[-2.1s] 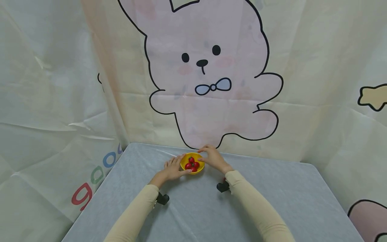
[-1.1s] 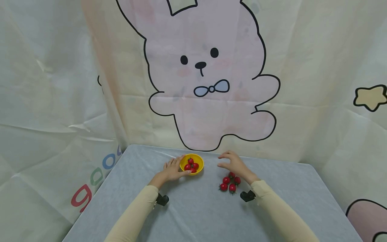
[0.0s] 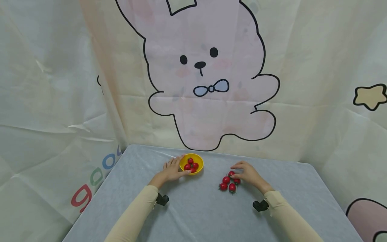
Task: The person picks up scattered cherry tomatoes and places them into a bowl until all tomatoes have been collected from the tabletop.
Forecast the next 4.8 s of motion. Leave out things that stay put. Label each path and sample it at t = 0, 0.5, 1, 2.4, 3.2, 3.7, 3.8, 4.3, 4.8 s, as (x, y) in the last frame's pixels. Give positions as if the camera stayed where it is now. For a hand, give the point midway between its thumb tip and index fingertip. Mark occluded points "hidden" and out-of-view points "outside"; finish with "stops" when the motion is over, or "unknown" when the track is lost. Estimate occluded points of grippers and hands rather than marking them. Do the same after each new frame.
red cherry tomato: (232, 174) (232, 173) (232, 173) (219, 163) (207, 159) (201, 159) (200, 160) stops
right hand: (234, 174) (234, 175) (234, 175) (221, 165) (208, 161) (202, 161) (202, 162) (200, 164) (199, 165)

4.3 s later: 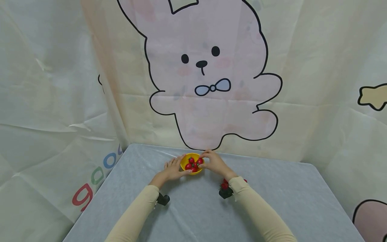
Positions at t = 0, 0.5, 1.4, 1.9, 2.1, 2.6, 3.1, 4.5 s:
right hand: (201, 163) (201, 165) (209, 163) (220, 168) (224, 171) (229, 177) (229, 181) (227, 181)

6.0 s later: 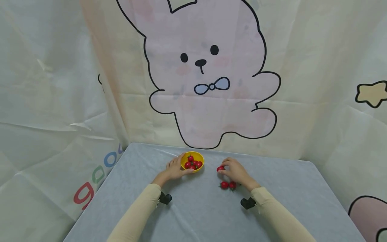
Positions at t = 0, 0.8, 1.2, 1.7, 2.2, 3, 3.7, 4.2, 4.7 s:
red cherry tomato: (221, 169) (212, 162) (206, 158) (201, 156) (199, 155) (198, 157) stops
right hand: (222, 172) (213, 163) (208, 160) (203, 158) (201, 156) (201, 157) (206, 155) (213, 158) (220, 166)

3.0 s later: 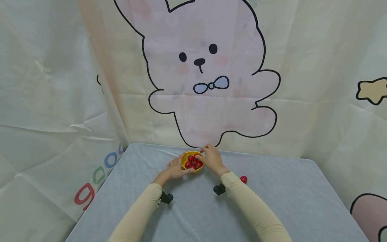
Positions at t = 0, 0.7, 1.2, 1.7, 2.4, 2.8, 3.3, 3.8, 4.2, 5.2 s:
right hand: (201, 156) (206, 155) (213, 157) (220, 165) (239, 169) (244, 174) (248, 179) (244, 181) stops

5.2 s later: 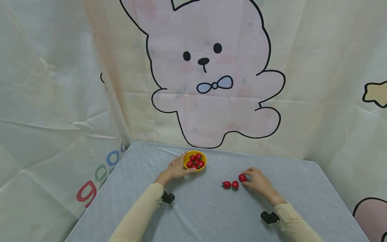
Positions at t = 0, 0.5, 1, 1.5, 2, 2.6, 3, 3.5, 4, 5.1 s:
red cherry tomato: (242, 178) (243, 177) (240, 171) (231, 165) (223, 161) (221, 173) stops
right hand: (246, 181) (246, 179) (243, 173) (233, 167) (225, 164) (218, 160) (221, 167) (224, 174) (223, 175) (222, 177)

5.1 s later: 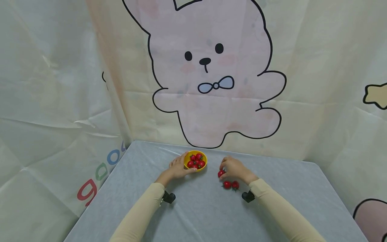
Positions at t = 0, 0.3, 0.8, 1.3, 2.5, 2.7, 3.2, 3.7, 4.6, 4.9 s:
red cherry tomato: (221, 174) (221, 174) (218, 166) (209, 158) (192, 156) (191, 157) (188, 159) stops
right hand: (223, 177) (223, 177) (220, 169) (210, 161) (193, 159) (192, 159) (190, 158) (199, 155) (226, 170) (229, 180)

